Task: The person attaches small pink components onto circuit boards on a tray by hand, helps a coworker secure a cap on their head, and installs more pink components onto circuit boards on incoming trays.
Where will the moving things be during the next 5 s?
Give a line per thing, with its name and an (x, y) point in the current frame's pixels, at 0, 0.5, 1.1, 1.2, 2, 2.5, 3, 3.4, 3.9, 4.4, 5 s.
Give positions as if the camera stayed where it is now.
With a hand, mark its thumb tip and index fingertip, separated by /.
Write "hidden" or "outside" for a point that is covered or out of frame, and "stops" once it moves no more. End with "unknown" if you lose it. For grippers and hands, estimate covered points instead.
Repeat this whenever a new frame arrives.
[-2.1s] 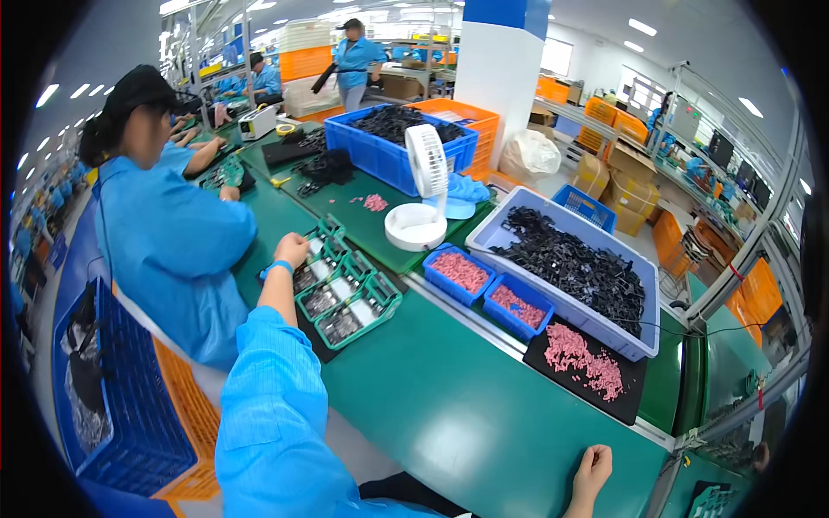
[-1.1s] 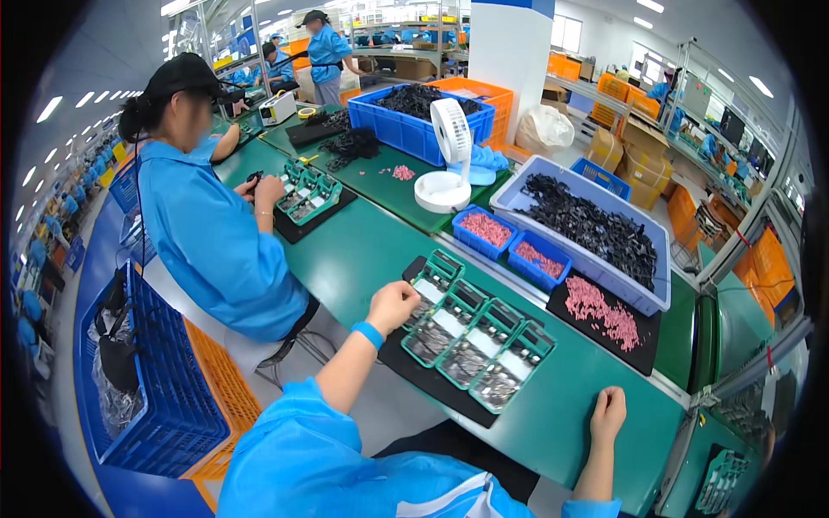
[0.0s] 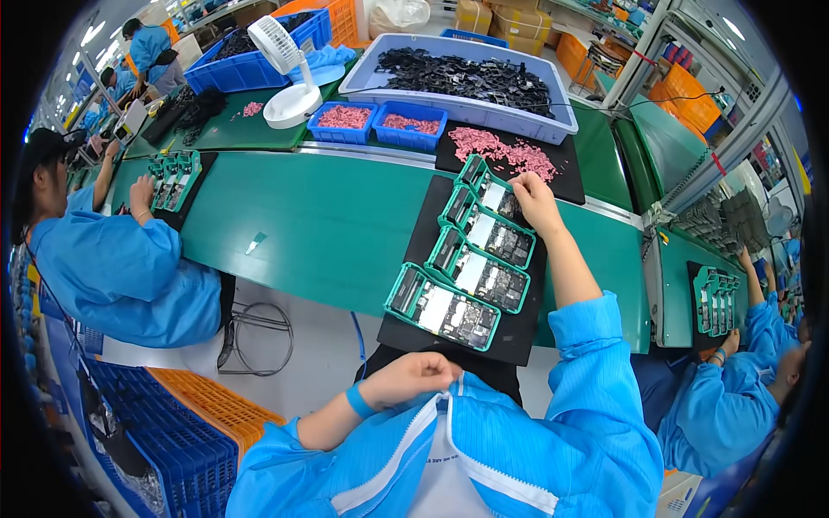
left hand: (450, 380)/(450, 379) (409, 320)/(403, 324) (384, 295)/(380, 294) (374, 277)/(367, 276) (504, 207)/(506, 203) (502, 228)/(500, 227) (498, 227)/(498, 226) (495, 229)/(495, 229) (480, 237)/(483, 234) (492, 162)/(493, 158) (495, 172)/(496, 170)
right hand: (515, 185)/(515, 185) (501, 180)/(500, 178) (524, 203)/(525, 202) (524, 202)/(525, 202) (524, 211)/(517, 202) (523, 215)/(519, 202) unknown

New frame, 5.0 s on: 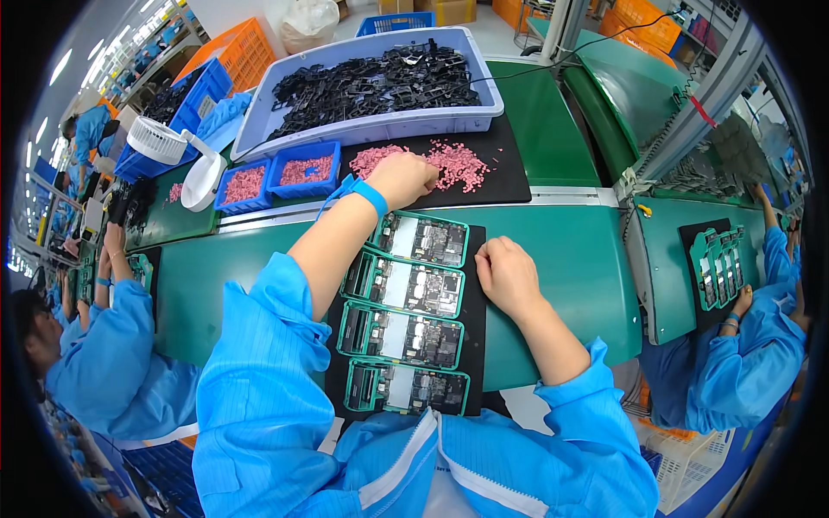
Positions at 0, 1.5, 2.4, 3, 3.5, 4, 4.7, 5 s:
left hand: (423, 190)/(424, 187) (429, 203)/(432, 201) (433, 313)/(432, 310) (430, 328)/(431, 321) (422, 415)/(436, 352) (423, 404)/(417, 339) (343, 192)/(339, 187) (407, 190)/(409, 186)
right hand: (481, 258)/(486, 257) (482, 254)/(486, 252) (484, 246)/(485, 245) (466, 350)/(469, 350) (457, 374)/(460, 373) (485, 339)/(482, 326) (430, 185)/(432, 182) (448, 190)/(451, 185)

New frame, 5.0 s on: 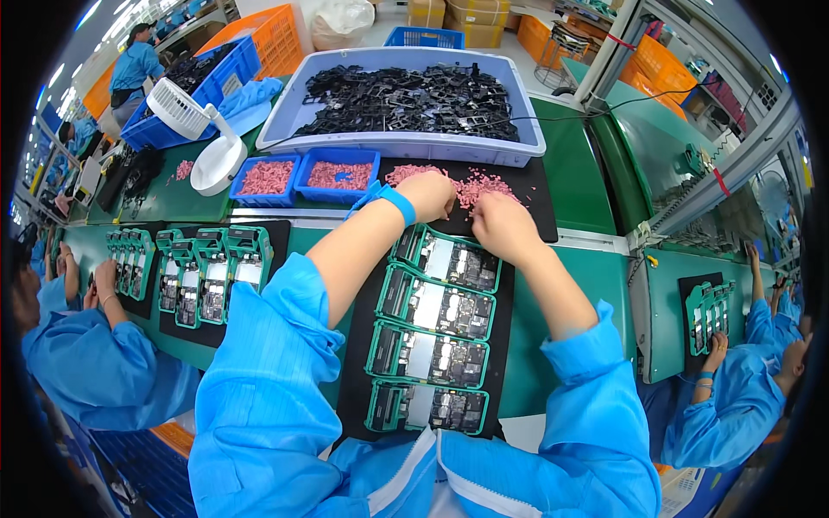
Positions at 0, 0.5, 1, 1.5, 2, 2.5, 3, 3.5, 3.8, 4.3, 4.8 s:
black tray with four green-cased circuit boards: (434, 330) (434, 330) (434, 330) (434, 330) (434, 330) (434, 330) (434, 330) (434, 330) (434, 330) (440, 329) (450, 334)
left hand: (439, 213)/(441, 209) (455, 232)/(455, 232) (461, 263)/(460, 260) (460, 273)/(463, 268) (432, 298)/(449, 277) (287, 364)/(287, 347) (192, 362)/(189, 348) (175, 288)/(173, 283) (170, 262)/(162, 258) (173, 254)/(162, 254) (178, 270)/(160, 267)
right hand: (481, 219)/(484, 215) (507, 302)/(511, 302) (503, 296)/(507, 293) (494, 303)/(497, 302) (474, 313)/(476, 312) (477, 311)/(478, 311) (496, 328)/(474, 319) (504, 329)/(482, 320) (505, 327)/(481, 320) (526, 262)/(531, 263) (545, 293)/(544, 289)

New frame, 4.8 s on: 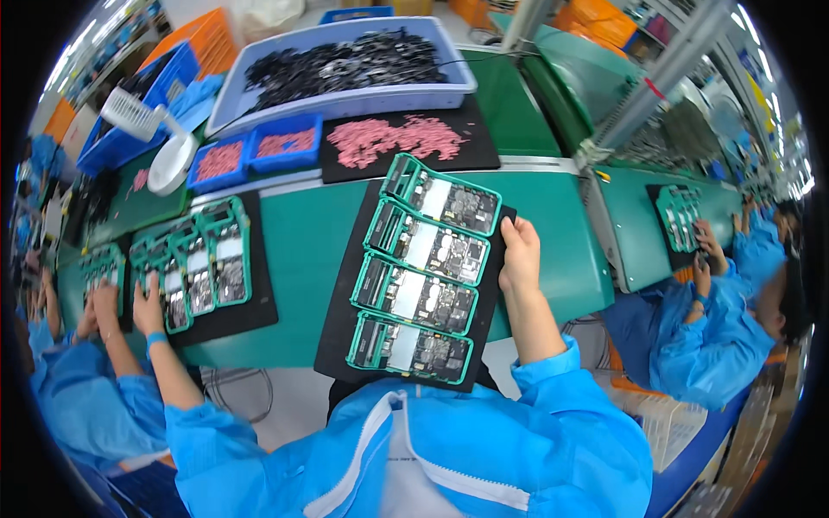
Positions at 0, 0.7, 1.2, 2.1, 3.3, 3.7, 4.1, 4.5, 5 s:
black tray with four green-cased circuit boards: (417, 275) (598, 237) stops
black tray with four green-cased circuit boards: (198, 269) (278, 282) (344, 306) (397, 284) stops
left hand: (149, 282)/(131, 285) (209, 362)/(213, 355) (342, 416)/(350, 391) (318, 446)/(320, 441) (401, 163)/(398, 162) (404, 189)/(403, 189) (407, 191)/(405, 189) (407, 199)/(404, 199) (401, 199)/(410, 194)
right hand: (501, 218)/(500, 216) (649, 255)/(646, 255) (658, 256)/(664, 255) (407, 163)/(419, 165) (451, 206)/(454, 205) (454, 206)/(455, 205) (455, 204)/(455, 204) (449, 213)/(450, 211) (430, 231)/(432, 231)

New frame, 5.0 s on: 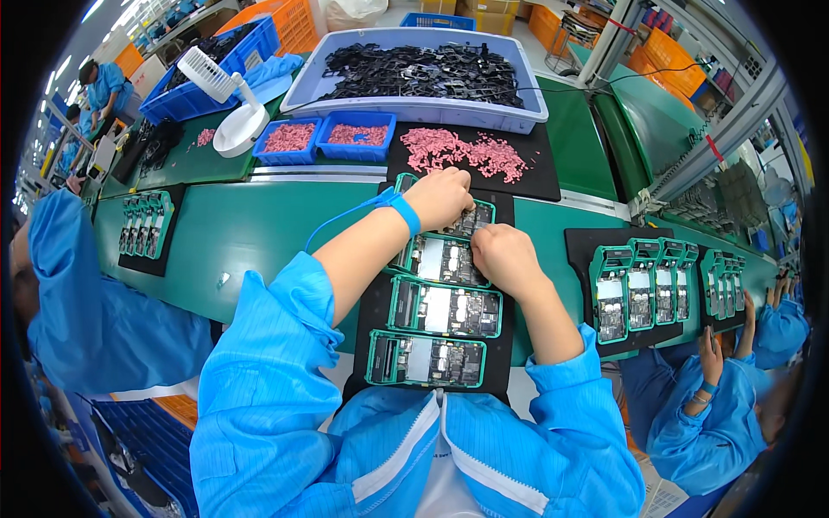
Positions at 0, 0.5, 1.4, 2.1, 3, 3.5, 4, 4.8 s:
left hand: (458, 211)/(467, 208) (467, 183)/(470, 182) (471, 180)/(471, 176) (467, 178)/(468, 177) (468, 287)/(467, 286) (470, 286)/(466, 285) (467, 304)/(464, 302) (464, 302)/(468, 295)
right hand: (478, 247)/(480, 247) (487, 259)/(480, 251) (517, 185)/(523, 187) (509, 246)/(513, 247) (508, 241)/(507, 240) (510, 247)/(510, 248) (513, 284)/(515, 283) (478, 333)/(481, 332)

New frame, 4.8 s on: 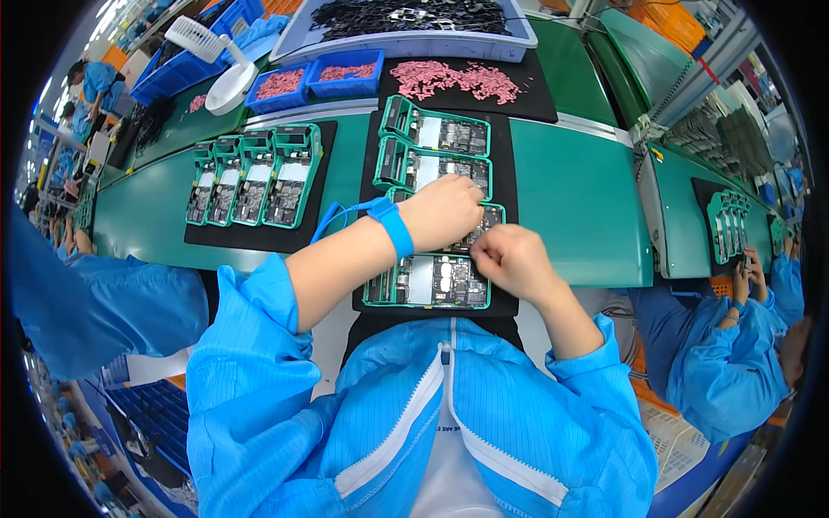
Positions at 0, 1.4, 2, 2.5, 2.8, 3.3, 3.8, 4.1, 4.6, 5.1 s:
left hand: (465, 222)/(468, 216) (410, 102)/(414, 98) (416, 106)/(412, 103) (423, 103)/(419, 101) (459, 145)/(454, 142) (452, 145)/(453, 143) (448, 151)/(460, 150) (446, 151)/(458, 148) (284, 264)/(291, 239) (190, 173)/(191, 160)
right hand: (482, 253)/(485, 252) (482, 164)/(483, 162) (441, 100)/(444, 100) (485, 119)/(487, 121) (506, 181)/(509, 180) (505, 177)/(506, 176) (503, 169)/(504, 169) (478, 185)/(478, 183) (476, 188)/(476, 188) (501, 189)/(480, 179)

